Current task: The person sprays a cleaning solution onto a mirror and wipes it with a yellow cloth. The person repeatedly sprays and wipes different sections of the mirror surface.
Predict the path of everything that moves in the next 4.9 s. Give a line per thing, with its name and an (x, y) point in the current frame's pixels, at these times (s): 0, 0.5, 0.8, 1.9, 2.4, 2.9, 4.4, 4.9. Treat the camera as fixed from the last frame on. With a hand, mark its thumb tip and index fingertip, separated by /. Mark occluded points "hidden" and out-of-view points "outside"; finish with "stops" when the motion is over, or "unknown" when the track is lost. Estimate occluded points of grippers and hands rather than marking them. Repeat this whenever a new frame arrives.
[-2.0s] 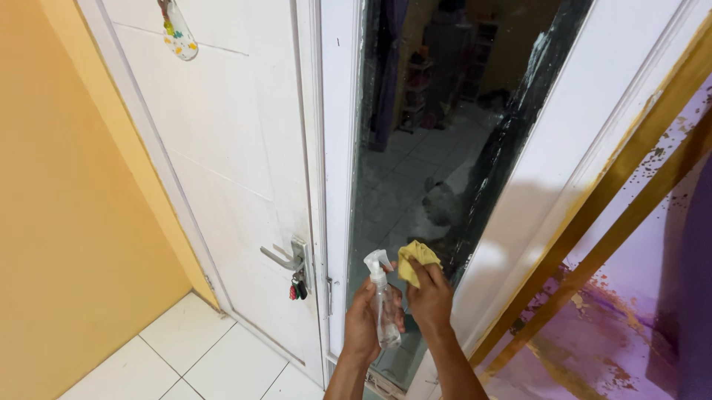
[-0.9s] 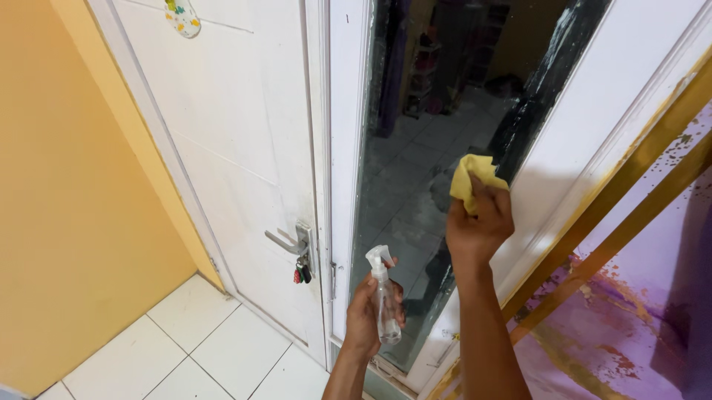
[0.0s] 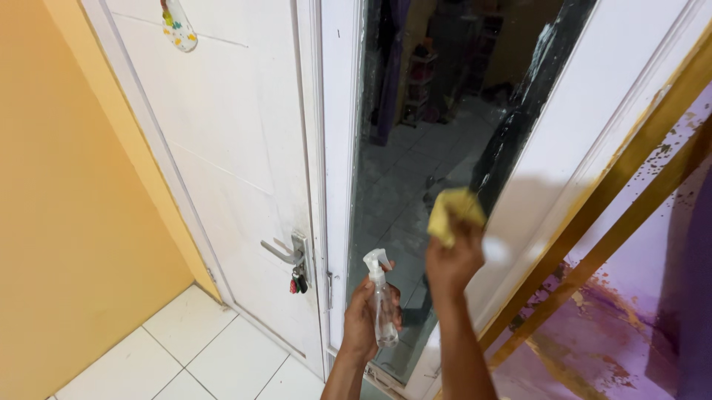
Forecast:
clear plastic spray bottle: (383, 300) (380, 299) (380, 301) (386, 300) (383, 294) (373, 294) (367, 293) (365, 294)
yellow cloth: (454, 213) (453, 201) (443, 219) (427, 244) (430, 234) (463, 172) (435, 172) (410, 207)
left hand: (369, 278)/(393, 263) (367, 277)/(392, 263) (366, 280)/(391, 265) (372, 279)/(396, 264) (368, 274)/(393, 259) (358, 273)/(383, 258) (353, 273)/(377, 258) (350, 273)/(374, 258)
right hand: (439, 224)/(450, 205) (440, 218)/(451, 194) (427, 234)/(437, 210) (417, 259)/(424, 234) (415, 252)/(423, 227) (445, 196)/(456, 168) (421, 195)/(427, 167) (404, 226)/(405, 200)

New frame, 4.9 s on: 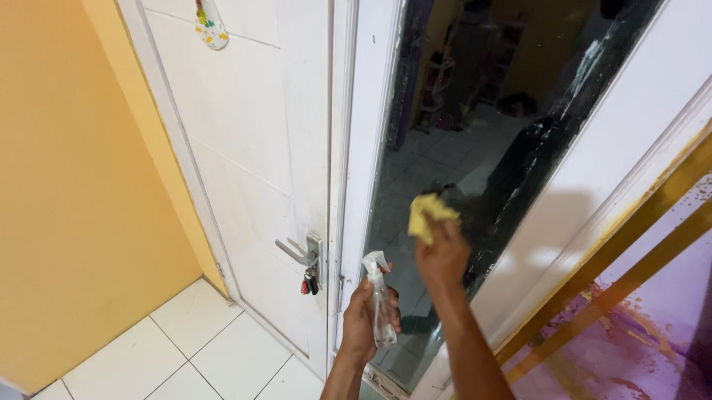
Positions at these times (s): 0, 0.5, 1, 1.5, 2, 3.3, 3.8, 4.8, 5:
clear plastic spray bottle: (380, 301) (380, 299) (378, 297) (375, 294) (371, 294) (365, 289) (359, 289) (356, 290) (361, 286)
yellow cloth: (431, 216) (413, 250) (454, 176) (415, 223) (404, 235) (419, 173) (400, 190) (396, 203) (384, 247)
left hand: (367, 279)/(391, 265) (367, 278)/(390, 264) (363, 275)/(388, 263) (362, 274)/(385, 261) (358, 274)/(381, 260) (351, 269)/(375, 256) (344, 270)/(368, 255) stops
right hand: (422, 234)/(426, 208) (404, 267)/(408, 245) (440, 196)/(448, 170) (403, 244)/(409, 219) (395, 257)/(397, 232) (406, 196)/(413, 169) (390, 210)/(395, 186) (384, 227)/(388, 201) (376, 270)/(374, 246)

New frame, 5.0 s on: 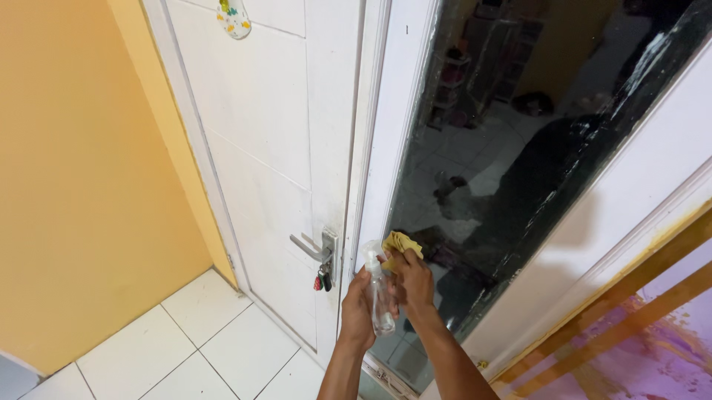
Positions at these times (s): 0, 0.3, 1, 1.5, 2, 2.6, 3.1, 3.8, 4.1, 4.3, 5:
clear plastic spray bottle: (379, 289) (380, 291) (380, 293) (374, 294) (380, 299) (385, 309) (395, 287) (400, 256) (403, 258) (402, 258) (402, 267)
yellow cloth: (400, 248) (428, 183) (427, 188) (402, 240) (414, 195) (443, 143) (470, 105) (440, 128) (437, 129) (458, 83) (443, 103)
left hand: (363, 270)/(385, 257) (366, 269)/(390, 257) (367, 273)/(390, 259) (360, 272)/(383, 259) (366, 279)/(390, 265) (368, 284)/(397, 270) (373, 265)/(404, 246) (369, 232)/(404, 210) (379, 246)/(406, 215) (384, 245)/(410, 217) (384, 250)/(411, 228)
right hand: (392, 271)/(390, 247) (413, 204)/(420, 180) (415, 209)/(423, 184) (411, 258)/(404, 242) (427, 213)/(415, 198) (450, 165)/(440, 144) (473, 133)/(464, 110) (450, 156)/(440, 135) (448, 152)/(442, 138) (461, 111)/(451, 91) (445, 131)/(437, 111)

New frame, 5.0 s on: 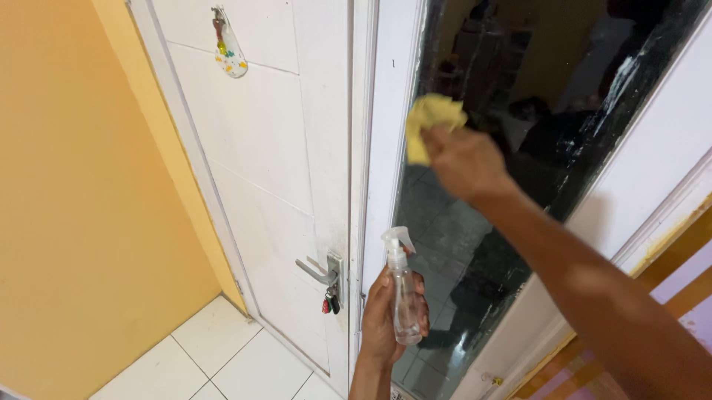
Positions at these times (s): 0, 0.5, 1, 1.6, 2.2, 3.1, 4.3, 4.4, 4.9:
clear plastic spray bottle: (403, 289) (401, 292) (400, 294) (398, 295) (400, 297) (398, 299) (408, 305) stops
yellow cloth: (433, 124) (449, 108) (449, 131) (461, 138) (460, 152) (489, 125) (514, 122) (510, 125) (516, 132)
left hand: (384, 273)/(409, 248) (380, 277)/(407, 249) (379, 278)/(406, 250) (378, 279)/(405, 252) (379, 282)/(407, 255) (381, 283)/(407, 257) (390, 287)/(418, 264) stops
right hand: (436, 151)/(427, 132) (455, 133)/(443, 115) (458, 157)/(444, 135) (467, 160)/(454, 139) (468, 176)/(453, 153) (493, 157)/(479, 126) (505, 156)/(503, 119) (503, 158)/(501, 124) (505, 171)/(508, 129)

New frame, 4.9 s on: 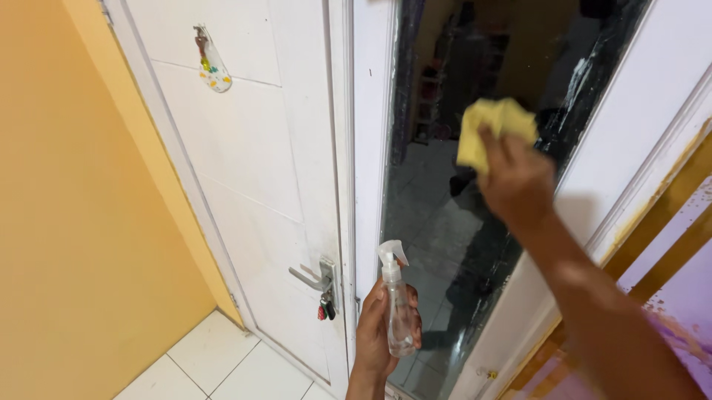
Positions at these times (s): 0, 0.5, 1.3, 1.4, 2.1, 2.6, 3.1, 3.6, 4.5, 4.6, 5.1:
clear plastic spray bottle: (397, 301) (401, 299) (414, 304) (414, 304) (427, 297) (433, 286) (434, 285) (443, 290) (439, 256) (438, 254) (442, 250)
yellow cloth: (494, 131) (474, 204) (498, 164) (517, 118) (528, 138) (533, 138) (526, 164) (524, 171) (551, 108) (542, 118) (559, 94)
left hand: (379, 285)/(404, 262) (384, 283)/(407, 260) (396, 288)/(423, 264) (397, 289)/(423, 264) (412, 288)/(433, 257) (417, 278)/(435, 244) (418, 277)/(440, 242) (427, 284)/(450, 250) (421, 224)/(459, 213) (422, 223)/(459, 212) (426, 219)/(462, 207)
right hand: (487, 168)/(485, 129) (472, 231)/(465, 199) (494, 192)/(488, 161) (508, 159)/(505, 123) (513, 172)/(517, 137) (522, 172)/(526, 131) (511, 194)/(516, 158) (510, 202)/(513, 164) (529, 145)/(538, 104) (522, 161)/(530, 118) (535, 131)/(547, 89)

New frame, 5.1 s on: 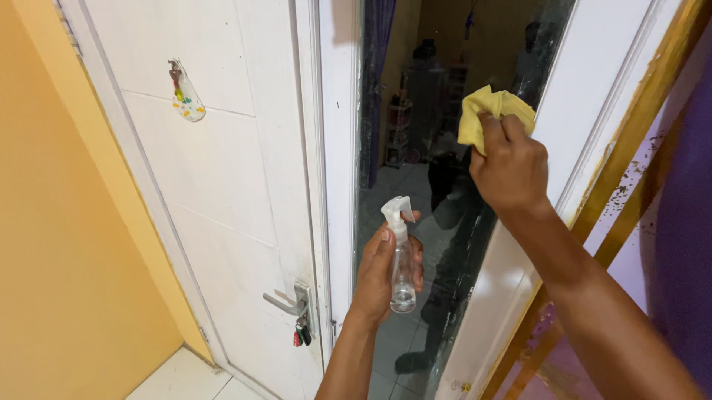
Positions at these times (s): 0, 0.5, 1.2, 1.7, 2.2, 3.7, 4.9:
clear plastic spray bottle: (402, 256) (400, 193) (392, 242) (394, 260) (394, 274) (372, 218) (404, 232)
yellow cloth: (494, 116) (480, 142) (449, 172) (434, 198) (445, 208) (441, 176) (444, 157)
left hand: (385, 227)/(418, 216) (391, 166)/(417, 156) (379, 212)/(417, 206) (386, 232)/(415, 230) (387, 249)/(414, 241) (363, 189)/(391, 189) (399, 203)/(428, 205)
right hand: (478, 148)/(483, 112) (470, 177)/(473, 142) (470, 171)/(445, 164) (453, 194)/(427, 187) (463, 208)/(437, 198) (458, 174)/(433, 160) (460, 155)/(433, 143)

